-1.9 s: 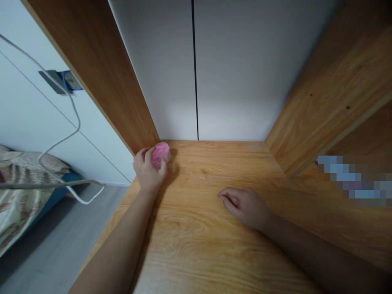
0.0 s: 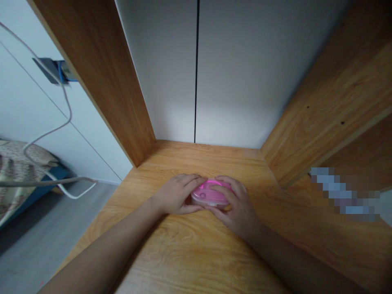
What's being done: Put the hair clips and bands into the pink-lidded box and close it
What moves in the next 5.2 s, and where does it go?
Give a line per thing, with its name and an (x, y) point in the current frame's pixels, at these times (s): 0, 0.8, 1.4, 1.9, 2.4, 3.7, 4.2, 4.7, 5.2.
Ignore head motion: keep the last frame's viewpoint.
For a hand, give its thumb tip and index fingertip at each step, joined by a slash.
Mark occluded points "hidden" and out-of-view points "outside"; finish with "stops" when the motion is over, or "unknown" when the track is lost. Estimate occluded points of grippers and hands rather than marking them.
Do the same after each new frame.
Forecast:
clear plastic box with pink-handled lid: (210, 194) (208, 192) (207, 190) (207, 185) (206, 183) (204, 181) (203, 181) (202, 182) (207, 181)
pink oval tray: (210, 192) (208, 189) (207, 187) (208, 182) (206, 180) (204, 178) (203, 178) hidden hidden
left hand: (203, 209)/(207, 181) (201, 207)/(205, 178) (204, 209)/(205, 179) (202, 199)/(196, 171) (202, 197)/(195, 172) (202, 195)/(193, 166) (201, 195)/(200, 170) (200, 194)/(200, 169) (198, 195)/(199, 169)
right hand: (210, 203)/(211, 187) (207, 202)/(209, 183) (207, 205)/(210, 184) (205, 200)/(213, 178) (205, 197)/(221, 167) (208, 192)/(210, 173) (204, 192)/(209, 173) (202, 190)/(202, 180) (203, 186)/(200, 178)

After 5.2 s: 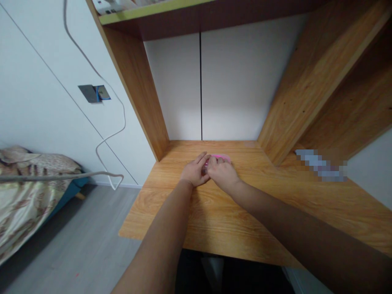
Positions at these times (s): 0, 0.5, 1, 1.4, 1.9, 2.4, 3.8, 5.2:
pink oval tray: hidden hidden (215, 162) (215, 161) (219, 166) stops
left hand: (211, 175)/(210, 156) (212, 173)/(211, 156) (213, 173)/(211, 156) (210, 171)/(210, 157) (211, 175)/(209, 158) (212, 176)/(205, 153) (214, 195)/(216, 177) (212, 176)/(205, 151)
right hand: (215, 166)/(212, 162) (216, 171)/(212, 165) (219, 172)/(213, 164) (220, 173)/(216, 165) (220, 175)/(218, 161) (234, 160)/(237, 157) (233, 159)/(237, 160) (230, 161)/(227, 152)

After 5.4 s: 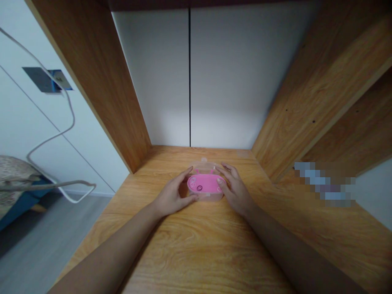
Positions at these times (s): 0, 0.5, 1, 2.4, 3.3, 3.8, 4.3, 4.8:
clear plastic box with pink-handled lid: (206, 185) (206, 185) (206, 186) (192, 172) (188, 169) stops
pink oval tray: (206, 183) (206, 184) (206, 183) (213, 176) (204, 190) (204, 196) (209, 185) (228, 171)
small dark hair band: (200, 188) (199, 189) (199, 188) (205, 179) (192, 200) stops
small dark hair band: (200, 189) (199, 189) (199, 188) (205, 179) (195, 195) (197, 204) stops
small pale hair band: (220, 189) (220, 188) (220, 188) hidden (213, 197) (213, 199) stops
small pale hair band: (192, 182) (192, 183) (192, 183) (198, 175) (190, 189) (188, 207) stops
left hand: (197, 198)/(194, 168) (198, 201)/(196, 175) (198, 199)/(198, 175) (191, 184)/(185, 164) (186, 178)/(178, 162) stops
right hand: (218, 179)/(215, 168) (211, 192)/(211, 172) (211, 191)/(211, 172) (217, 182)/(219, 170) (214, 188)/(210, 182) (215, 195)/(213, 194) (218, 185)/(217, 180) (236, 175)/(235, 165)

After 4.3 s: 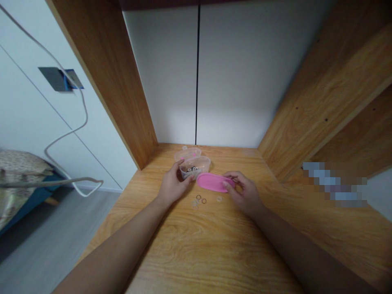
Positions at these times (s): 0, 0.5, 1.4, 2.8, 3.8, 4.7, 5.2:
clear plastic box with pink-handled lid: (195, 167) (196, 167) (199, 170) (211, 180) (217, 179) stops
pink oval tray: (216, 183) (234, 169) (251, 171) stops
left hand: (192, 176)/(185, 160) (193, 177)/(186, 160) (196, 180)/(190, 161) (199, 187)/(199, 165) (203, 195)/(209, 177) (202, 195)/(209, 175) (199, 190)/(207, 175)
right hand: (225, 183)/(224, 178) (243, 174)/(241, 163) (230, 179)/(237, 170) (226, 177)/(222, 163) (232, 179)/(231, 176) (236, 181)/(234, 179) (234, 180)/(234, 175)

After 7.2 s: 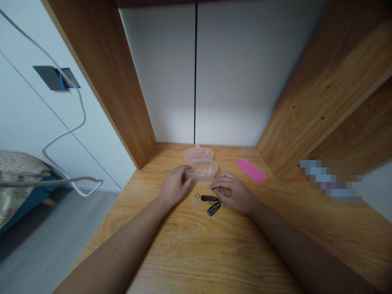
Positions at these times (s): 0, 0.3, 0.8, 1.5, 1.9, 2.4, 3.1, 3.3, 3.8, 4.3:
black snap hair clip: (209, 198) (209, 198) (209, 197) (214, 206) (211, 207) (209, 210) stops
gold metal hair clip: (217, 199) (217, 199) (217, 199) (217, 199) (217, 199) (217, 199) (212, 201) (206, 196) (207, 191) (222, 177)
right hand: (216, 191)/(211, 190) (216, 190)/(211, 191) (213, 200)/(210, 196) (218, 211)/(216, 204) (212, 211)/(212, 206) (210, 205)/(209, 201) (209, 203)/(208, 203) (211, 197)/(206, 197) (217, 192)/(206, 194) (228, 176)/(220, 173)

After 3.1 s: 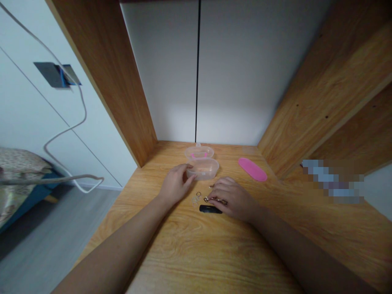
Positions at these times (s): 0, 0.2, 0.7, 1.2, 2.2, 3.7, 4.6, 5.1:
gold metal hair clip: (215, 199) (209, 195) (210, 189) (224, 176) hidden (221, 174) stops
gold metal hair clip: hidden hidden hidden (216, 186) (217, 186) (226, 174) (228, 174) (224, 175)
small dark hair band: (206, 198) (206, 195) (205, 190) (208, 197) stops
right hand: (210, 201)/(210, 201) (213, 196)/(207, 195) (218, 190)/(208, 192) (230, 174)/(222, 172) (216, 189)/(215, 185) (226, 174)/(226, 172) (225, 175)/(226, 171) (223, 183)/(223, 182)

